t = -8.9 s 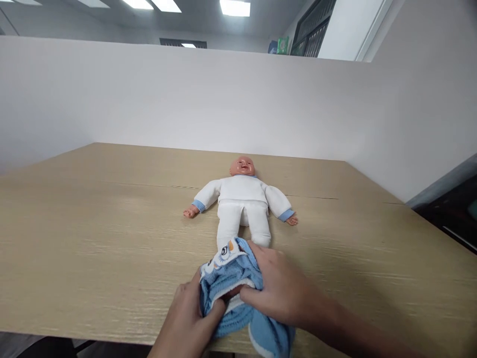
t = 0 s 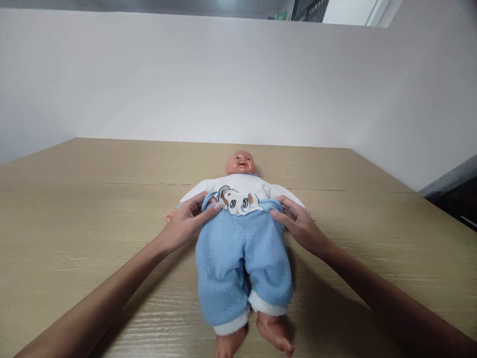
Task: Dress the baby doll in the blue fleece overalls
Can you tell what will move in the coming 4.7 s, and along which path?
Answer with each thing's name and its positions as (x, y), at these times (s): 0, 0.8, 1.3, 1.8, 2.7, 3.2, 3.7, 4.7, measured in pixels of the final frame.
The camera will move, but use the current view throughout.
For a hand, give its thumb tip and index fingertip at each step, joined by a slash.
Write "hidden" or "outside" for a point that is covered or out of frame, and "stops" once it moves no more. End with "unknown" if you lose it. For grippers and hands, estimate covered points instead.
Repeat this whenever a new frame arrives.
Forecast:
baby doll in white outfit: (241, 213) (241, 210) (245, 205) (243, 213) (245, 202) (244, 205) (244, 209) (249, 209)
blue fleece overalls: (243, 249) (242, 244) (249, 239) (248, 247) (248, 236) (247, 240) (245, 239) (243, 234)
left hand: (222, 204)/(218, 209) (215, 206)/(220, 205) (216, 208)/(222, 214) (216, 211)/(219, 212) (215, 199)/(221, 196) (217, 201)/(224, 199) (210, 191)/(213, 196) (210, 206)/(211, 202)
right hand: (269, 209)/(269, 210) (270, 207)/(264, 206) (276, 211)/(282, 218) (276, 209)/(273, 206) (277, 201)/(268, 200) (276, 203)/(274, 200) (275, 183)/(279, 191) (223, 178)/(213, 172)

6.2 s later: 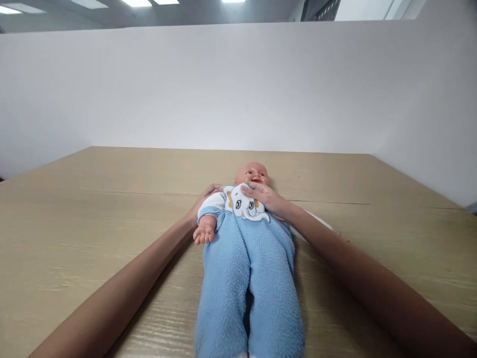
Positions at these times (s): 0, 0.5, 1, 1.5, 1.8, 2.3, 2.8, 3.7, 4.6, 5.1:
right hand: (240, 188)/(235, 191) (242, 187)/(238, 191) (244, 183)/(240, 188) (276, 212)/(279, 199) (319, 248)/(317, 222) (317, 209)/(324, 191) (286, 213)/(279, 205) unknown

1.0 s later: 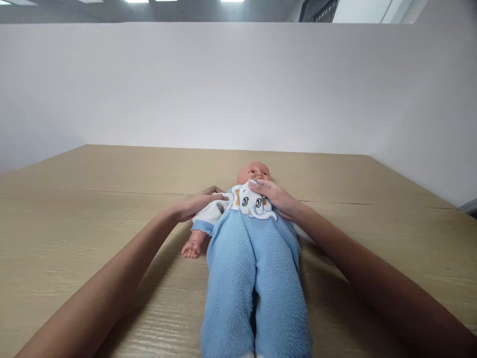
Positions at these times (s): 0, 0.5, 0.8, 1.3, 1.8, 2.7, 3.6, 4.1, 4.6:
left hand: (229, 199)/(227, 201) (228, 201)/(232, 199) (231, 193)/(229, 189) (288, 207)/(288, 204) (284, 206)/(289, 198) (274, 189)/(271, 188) (273, 196)/(269, 193) (230, 206)/(230, 203) (218, 216)/(215, 224)
right hand: (247, 183)/(243, 189) (279, 213)/(282, 200) (322, 249)/(319, 222) (321, 210)/(327, 192) (289, 214)/(283, 206) unknown

